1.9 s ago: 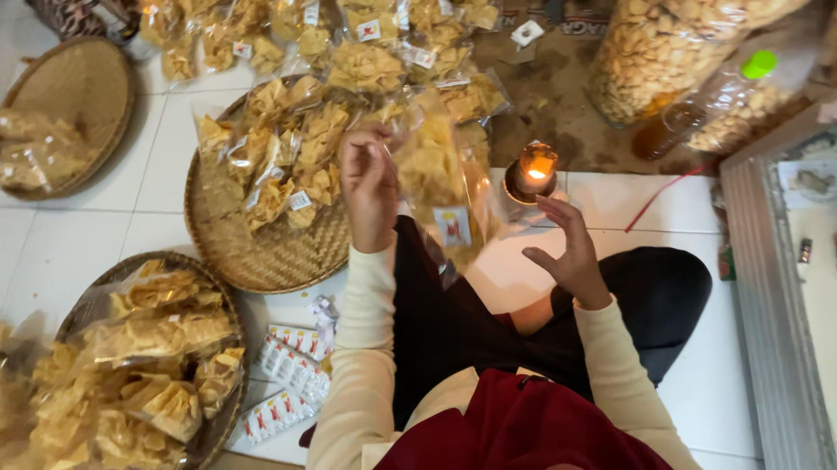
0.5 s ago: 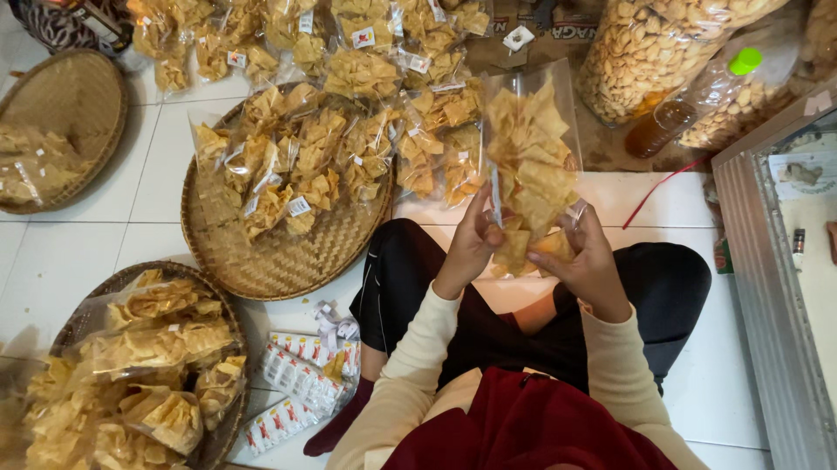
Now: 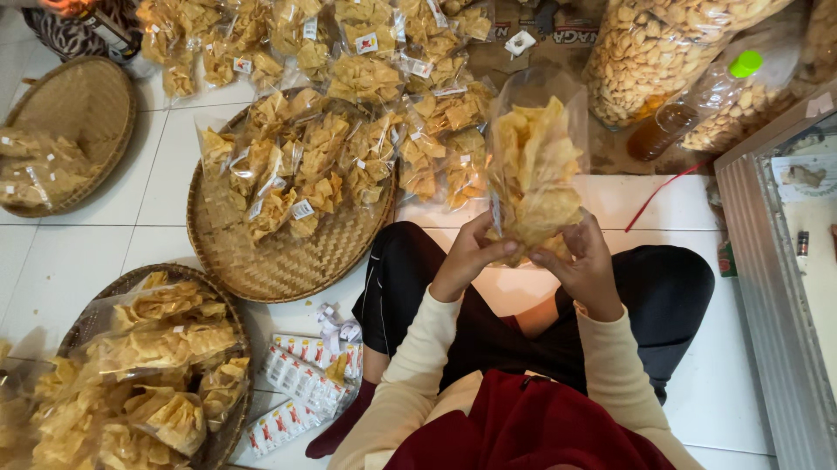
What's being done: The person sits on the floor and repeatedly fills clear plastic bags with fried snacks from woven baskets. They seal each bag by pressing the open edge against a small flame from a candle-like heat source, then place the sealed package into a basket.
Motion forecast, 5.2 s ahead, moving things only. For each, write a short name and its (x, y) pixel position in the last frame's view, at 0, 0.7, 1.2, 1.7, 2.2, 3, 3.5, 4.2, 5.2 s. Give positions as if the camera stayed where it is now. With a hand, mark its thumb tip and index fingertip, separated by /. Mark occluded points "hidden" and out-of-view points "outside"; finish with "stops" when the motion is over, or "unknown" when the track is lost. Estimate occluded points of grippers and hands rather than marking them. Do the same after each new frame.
clear plastic bag of fried chips: (536, 176) (563, 183) (514, 195) (531, 221) (534, 226) (536, 258) (524, 244) (528, 247) (521, 274)
left hand: (515, 245)/(518, 214) (538, 270)/(518, 198) (530, 262)/(499, 202) (532, 286)/(512, 207) (520, 283)/(508, 213) (519, 328)/(504, 211) (528, 279)/(506, 215) (520, 284)/(511, 220) (526, 260)/(523, 243)
right hand: (530, 256)/(558, 202) (530, 262)/(558, 207) (521, 266)/(533, 236) (516, 293)/(544, 209) (535, 287)/(537, 236) (514, 299)/(509, 244) (514, 273)/(524, 220) (530, 277)/(534, 232) (535, 247)/(534, 227)

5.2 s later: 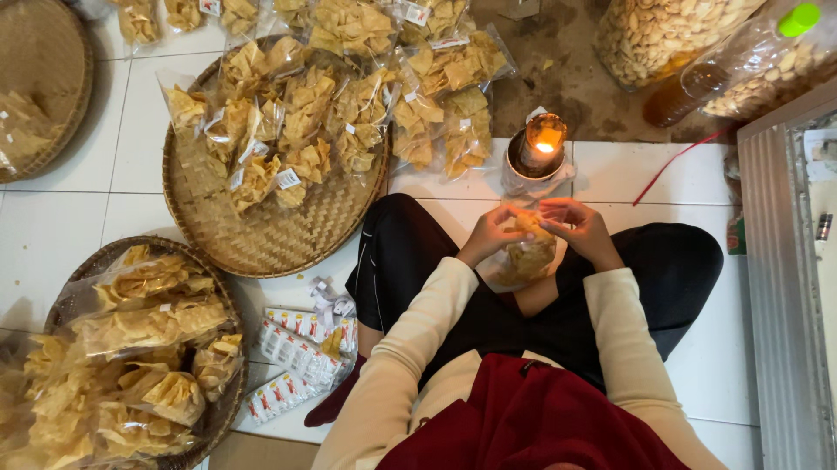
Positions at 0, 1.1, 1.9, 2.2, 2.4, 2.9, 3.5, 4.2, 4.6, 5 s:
left hand: (532, 236)/(529, 215) (539, 262)/(543, 216) (540, 243)/(541, 216) (538, 237)/(538, 216) (521, 211)/(522, 210) (511, 203)/(511, 205) (487, 198)/(501, 203) (501, 211)/(506, 208) (505, 207)/(503, 201) (535, 206)/(536, 203)
right hand: (543, 223)/(543, 200) (547, 219)/(550, 212) (551, 221)/(549, 218) (549, 212)/(540, 212) (559, 219)/(562, 213) (554, 206)/(569, 188) (566, 198)/(548, 202) (574, 210)/(569, 200) (580, 213)/(573, 208) (588, 217)/(578, 213)

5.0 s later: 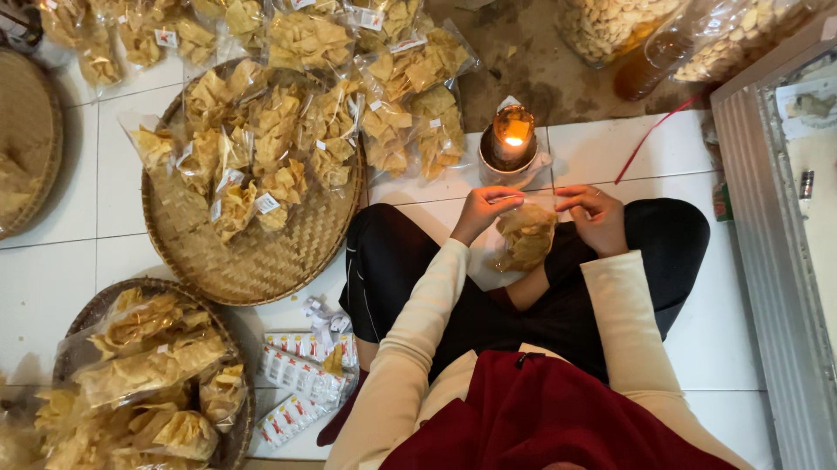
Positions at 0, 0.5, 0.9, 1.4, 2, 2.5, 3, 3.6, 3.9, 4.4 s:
clear plastic bag of fried chips: (524, 236) (520, 237) (522, 234) (525, 212) (528, 204) (524, 203) stops
left hand: (519, 201)/(520, 197) (519, 207)/(519, 195) (517, 196)/(517, 192) (516, 165)/(511, 163) (513, 160)/(511, 153) (508, 164)/(507, 158) (505, 165)/(506, 160) (504, 167)/(502, 165) (501, 169)/(499, 167) (495, 172)/(493, 171)
right hand: (574, 206)/(563, 204) (533, 202)/(531, 193) (532, 195)/(532, 191) (539, 164)/(543, 159) (540, 157)/(543, 151) (536, 158)/(542, 155) (534, 157)/(544, 153) (533, 159)/(541, 157) stops

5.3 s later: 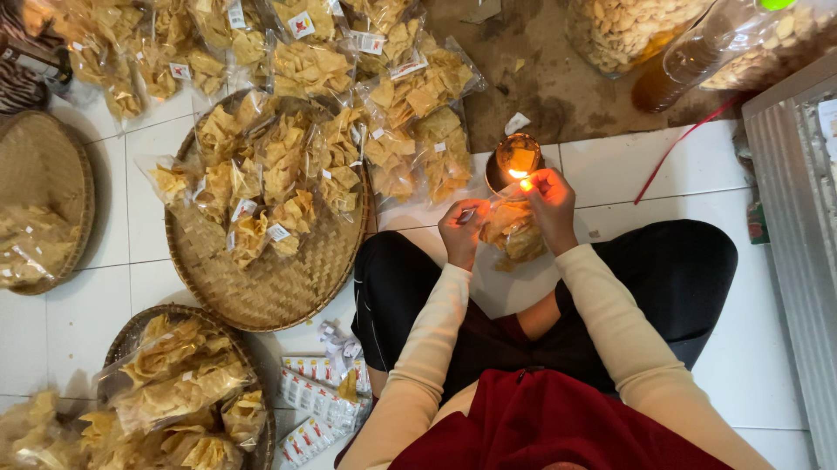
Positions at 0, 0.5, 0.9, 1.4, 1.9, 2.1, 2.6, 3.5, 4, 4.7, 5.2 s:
clear plastic bag of fried chips: (513, 227) (512, 227) (515, 225) (519, 221) (519, 227) (519, 235) (530, 231) (538, 213) stops
left hand: (485, 206)/(483, 203) (485, 207)/(482, 204) (488, 201)/(485, 199) (495, 193)/(493, 192) (502, 203)/(500, 199) (515, 212)/(515, 204) (509, 204)/(506, 201) (505, 188)/(503, 186) stops
right hand: (528, 186)/(530, 184) (530, 183)/(529, 183) (534, 179)/(534, 180) (545, 175)/(545, 176) (544, 193)/(555, 173) (529, 211)/(532, 205) (568, 187)/(564, 184) (558, 172)/(556, 175) (563, 170)/(562, 173) (574, 166)/(572, 172) (580, 167)/(578, 173)

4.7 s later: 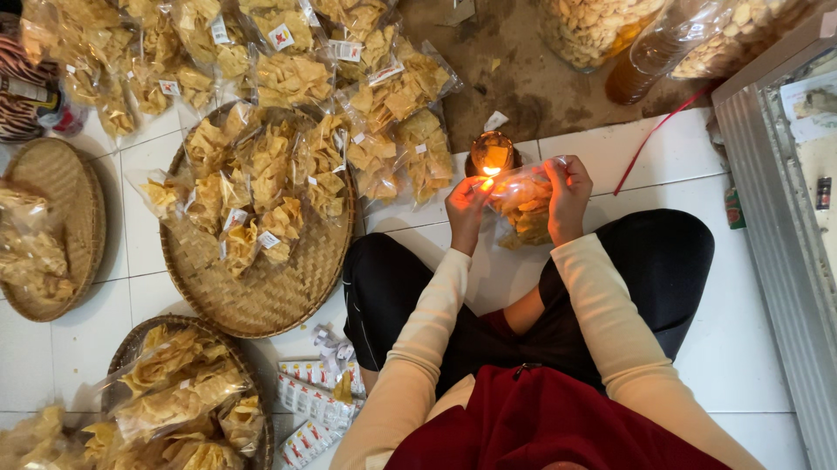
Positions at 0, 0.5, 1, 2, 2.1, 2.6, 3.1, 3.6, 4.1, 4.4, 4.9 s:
clear plastic bag of fried chips: (523, 205) (525, 207) (527, 207) (533, 207) (534, 207) (536, 207) (532, 214) (509, 242) (493, 252) (475, 269) (409, 182)
left hand: (487, 185)/(488, 181) (491, 185)/(489, 183) (489, 185)/(488, 182) (490, 184)/(492, 181) (492, 184)/(493, 183) (493, 183)/(495, 183) (503, 193)/(500, 190) (475, 239)/(471, 236) (454, 252)/(455, 248) (391, 230)/(408, 228) (372, 220)/(379, 217)
right hand: (552, 161)/(550, 166) (557, 161)/(555, 167) (562, 161)/(560, 169) (572, 162)/(572, 167) (573, 163)/(572, 167) (578, 165)/(577, 169) (544, 178)/(563, 161) (526, 238)/(531, 236) (506, 260)/(512, 254) (456, 266)/(464, 259) (280, 147)/(272, 125)

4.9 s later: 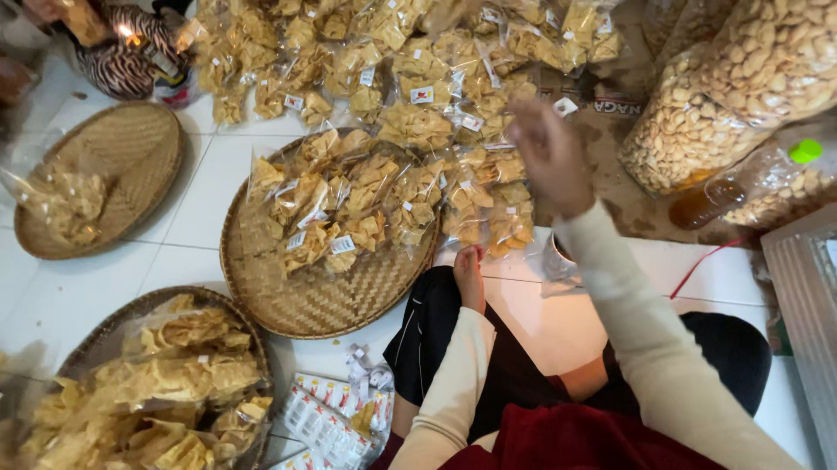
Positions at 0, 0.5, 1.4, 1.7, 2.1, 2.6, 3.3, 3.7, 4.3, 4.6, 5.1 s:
clear plastic bag of fried chips: (544, 223) (522, 120) stops
clear plastic bag of fried chips: (417, 198) (417, 198) (417, 198) (417, 198) (417, 198) (421, 191) (420, 197) (510, 244) (663, 287) (698, 312) (639, 325)
left hand: (472, 248)/(478, 247) (471, 232)/(472, 236) (461, 225)/(449, 219) (442, 218)/(420, 212) (454, 218)/(450, 216) (465, 199)/(461, 176) (431, 189)/(433, 186) (483, 230)/(474, 230) (535, 254)/(543, 225) (565, 313)/(592, 300) (554, 310)/(579, 294)
right hand: (519, 141)/(522, 122) (522, 337)/(517, 333) (517, 336)/(511, 331) (515, 338)/(509, 332) (514, 341)/(506, 333) (511, 343)/(506, 338) (511, 340)/(505, 335) (575, 320)/(599, 297) (625, 346)/(652, 311) (630, 342)/(690, 318) (782, 336)/(788, 334)

